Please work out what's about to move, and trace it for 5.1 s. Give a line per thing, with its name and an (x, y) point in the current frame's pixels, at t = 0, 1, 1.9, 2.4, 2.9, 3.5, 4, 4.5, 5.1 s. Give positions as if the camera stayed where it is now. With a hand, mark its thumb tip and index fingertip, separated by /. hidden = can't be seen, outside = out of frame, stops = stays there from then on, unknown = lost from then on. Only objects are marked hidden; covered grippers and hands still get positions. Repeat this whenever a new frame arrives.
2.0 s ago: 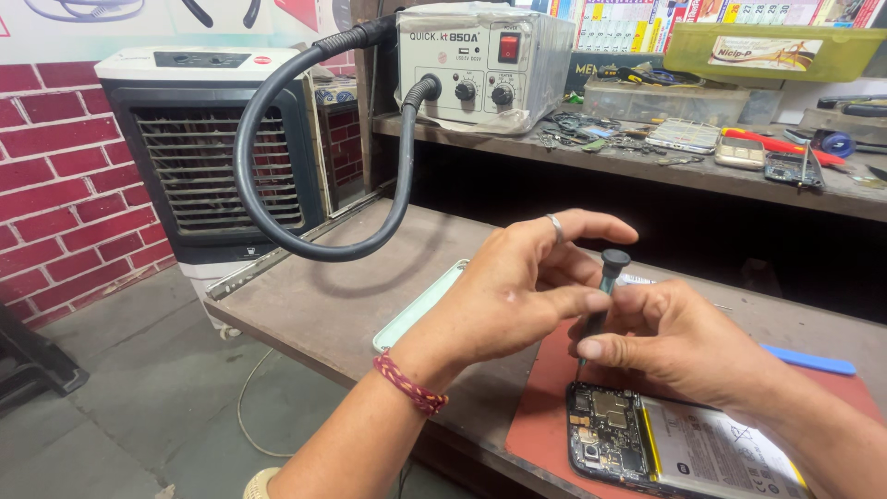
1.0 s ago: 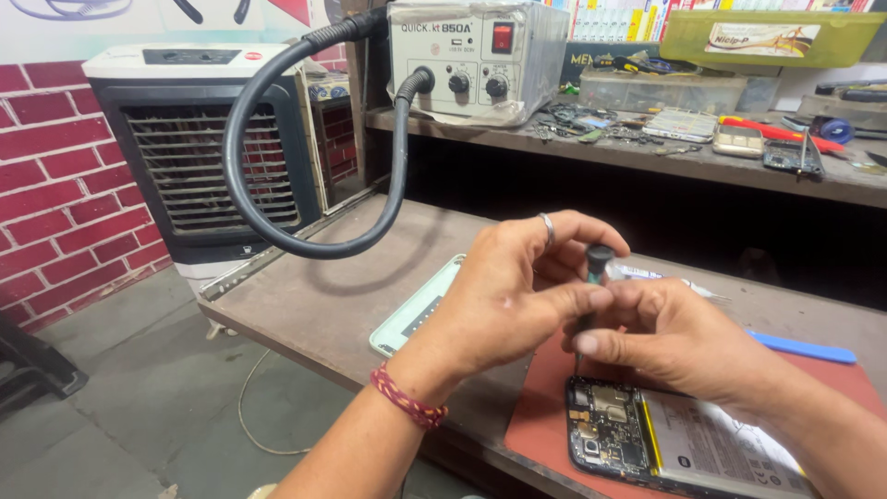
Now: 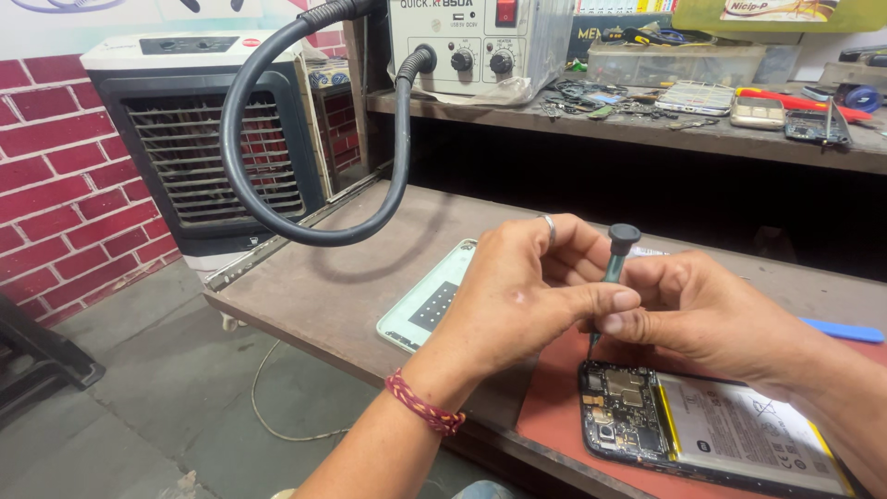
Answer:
left hand: (634, 296)/(619, 266) (622, 296)/(631, 268) (611, 293)/(617, 270) (615, 294)/(609, 265) (626, 300)/(610, 274) (624, 302)/(612, 273) (625, 294)/(631, 266) (611, 302)/(620, 269) (631, 292)/(620, 256)
right hand: (612, 323)/(588, 304) (614, 325)/(594, 312) (608, 322)/(600, 322) (610, 329)/(599, 318) (607, 327)/(602, 312) (606, 321)/(595, 306) (613, 321)/(595, 302) (611, 325)/(596, 304) (618, 325)/(603, 313)

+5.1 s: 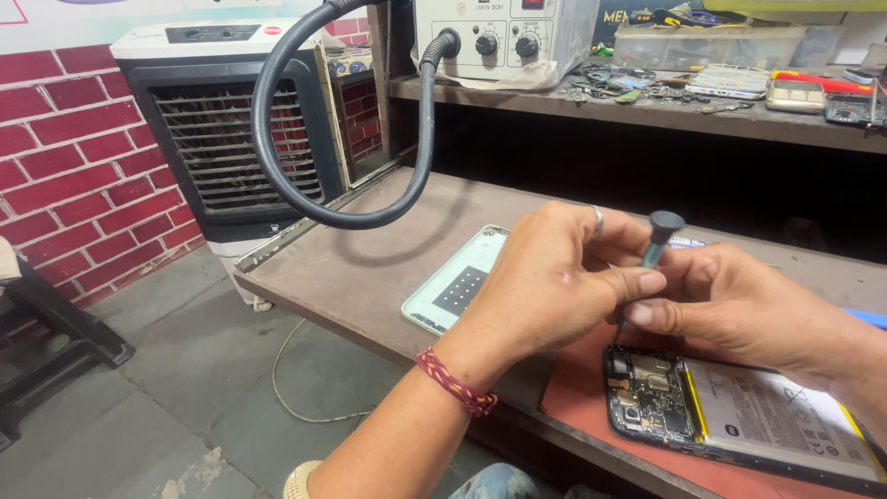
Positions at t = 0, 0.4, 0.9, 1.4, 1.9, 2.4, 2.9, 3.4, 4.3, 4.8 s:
left hand: (656, 277)/(645, 242) (651, 284)/(637, 259) (644, 285)/(661, 253) (640, 285)/(645, 238) (649, 271)/(641, 245) (643, 269)/(639, 240) (646, 271)/(646, 230) (639, 280)/(655, 216) (650, 257)/(653, 218) (654, 271)/(644, 232)
right hand: (640, 313)/(625, 301) (622, 311)/(611, 313) (634, 317)/(620, 313) (628, 318)/(615, 304) (623, 314)/(618, 314) (632, 304)/(616, 295) (626, 308)/(605, 301) (623, 317)/(612, 303) (621, 306)/(608, 291) (621, 313)/(605, 301)

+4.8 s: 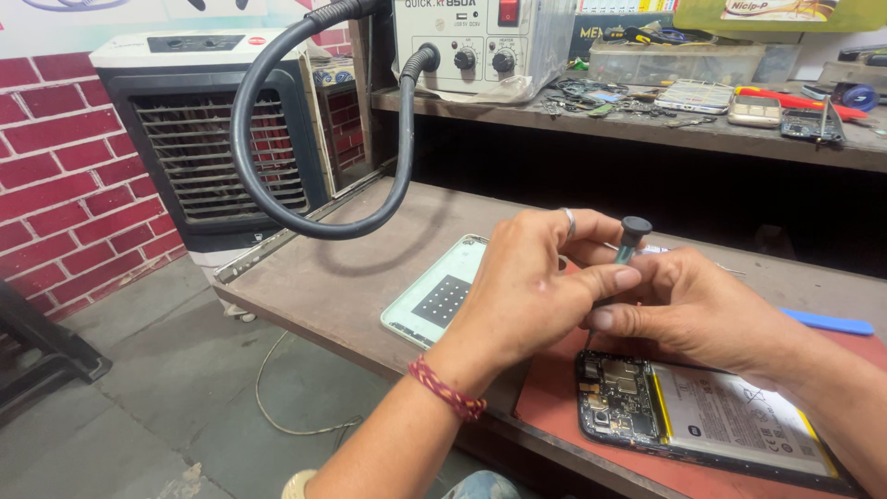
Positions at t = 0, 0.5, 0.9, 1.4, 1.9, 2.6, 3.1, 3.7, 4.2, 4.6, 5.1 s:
teal and black precision screwdriver: (615, 276) (609, 275) (619, 281) (619, 253) (631, 241) (653, 280) (640, 267) (630, 254) (622, 220) (647, 217) (683, 267)
small black phone component: hidden hidden hidden hidden (549, 254) (542, 267) (543, 272) hidden hidden hidden (537, 235)
left hand: (627, 277)/(618, 239) (632, 280)/(619, 219) (620, 280)/(647, 216) (583, 300)/(586, 282) (584, 326)/(591, 305) (524, 269)/(540, 248) (522, 282)/(557, 261) (530, 230)/(553, 226) (536, 200)/(543, 195) (544, 228)/(540, 214) (572, 306)/(579, 287)
right hand: (599, 318)/(584, 306) (598, 318)/(583, 315) (606, 322)/(585, 315) (610, 284)/(592, 285) (624, 260)/(614, 265) (643, 313)/(650, 296) (614, 295)/(629, 286) (605, 276)/(612, 271) (593, 242)/(605, 254) (615, 242)/(619, 255) (657, 297)/(671, 299)

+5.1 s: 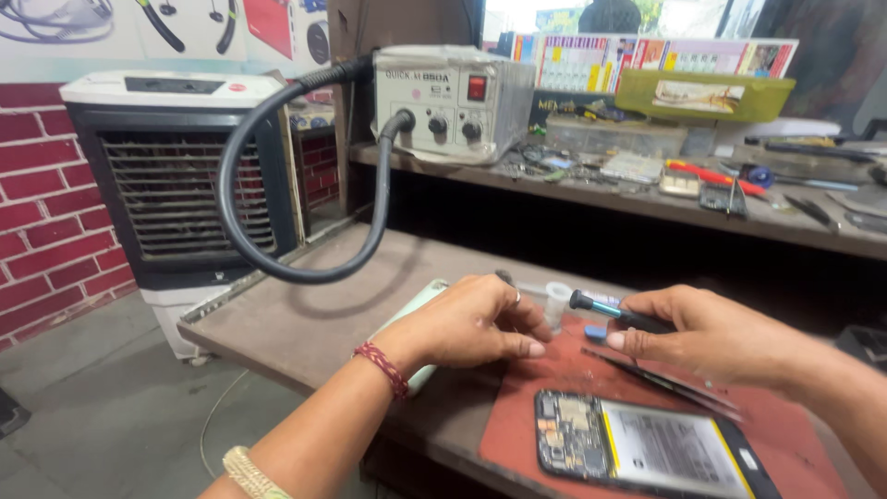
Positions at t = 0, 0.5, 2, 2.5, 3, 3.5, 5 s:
teal and black precision screwdriver: (631, 317) (661, 371) (746, 364) (742, 318) (781, 350) (781, 353) (587, 335)
opened smartphone with exposed battery: (646, 445) (656, 457) (665, 452) (665, 452) (665, 452) (665, 452) (654, 443)
left hand: (535, 353)/(541, 335) (578, 470)/(574, 387) (643, 373)/(658, 349) (654, 355)/(673, 350) (714, 381)/(723, 386) (728, 374)/(730, 368) (554, 391)/(552, 388)
right hand: (609, 345)/(622, 347) (641, 403)/(646, 394) (735, 387)/(734, 371) (734, 325)/(726, 349) (749, 339)/(758, 362) (747, 340)/(756, 363) (580, 347)/(572, 338)

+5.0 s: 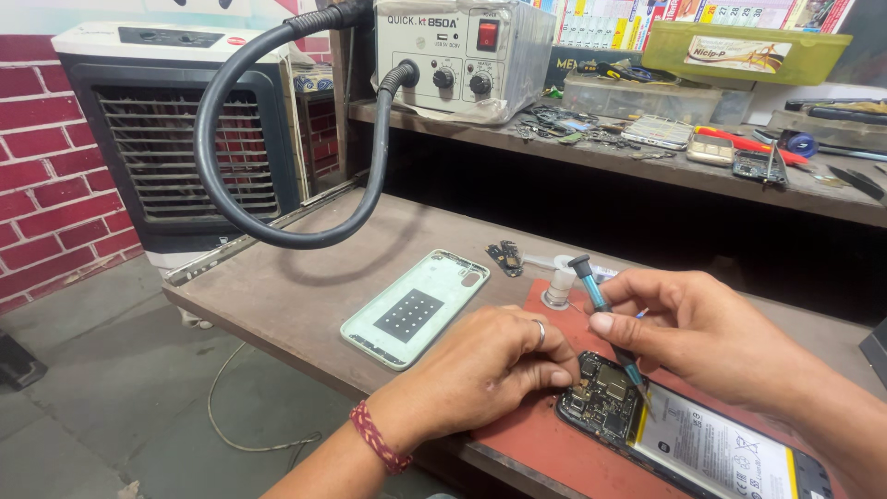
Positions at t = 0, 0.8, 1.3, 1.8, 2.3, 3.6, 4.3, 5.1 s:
teal and black precision screwdriver: (607, 316) (588, 317) (573, 323) (576, 324) (578, 327) (593, 332) (591, 340) (591, 332)
opened smartphone with exposed battery: (679, 438) (671, 425) (662, 410) (661, 413) (669, 425) (680, 442) (682, 453) (685, 442)
left hand: (569, 377)/(567, 374) (558, 375)/(559, 373) (561, 384)/(564, 378) (564, 395)/(564, 388) (557, 404)/(560, 394) (551, 427)/(571, 407) (556, 434)/(569, 422) (562, 418)/(579, 376)
right hand: (598, 330)/(590, 319) (583, 325)/(573, 308) (563, 331)/(548, 321) (568, 330)/(558, 318) (570, 332)/(559, 317) (582, 334)/(574, 317) (583, 342)/(577, 328) (585, 337)/(576, 319)

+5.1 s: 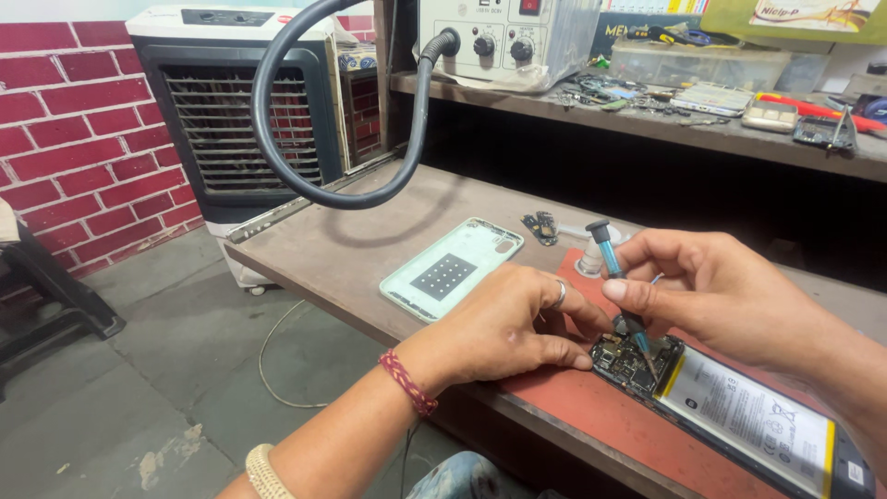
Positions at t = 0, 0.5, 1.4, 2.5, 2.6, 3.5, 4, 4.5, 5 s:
teal and black precision screwdriver: (621, 291) (632, 271) stops
left hand: (586, 367)/(605, 329) (592, 353)/(610, 329) (594, 353)/(607, 328) (591, 354)/(608, 331) (592, 354)/(607, 332) (594, 347)/(604, 339) (589, 341)/(603, 332) stops
right hand: (614, 294)/(607, 280) (618, 267)/(621, 263) (618, 261)/(629, 266) (618, 258)/(624, 260) (617, 260)/(623, 262) (616, 276)/(603, 262) (618, 279)/(609, 256) (616, 284)/(599, 252) (612, 289)/(609, 247)

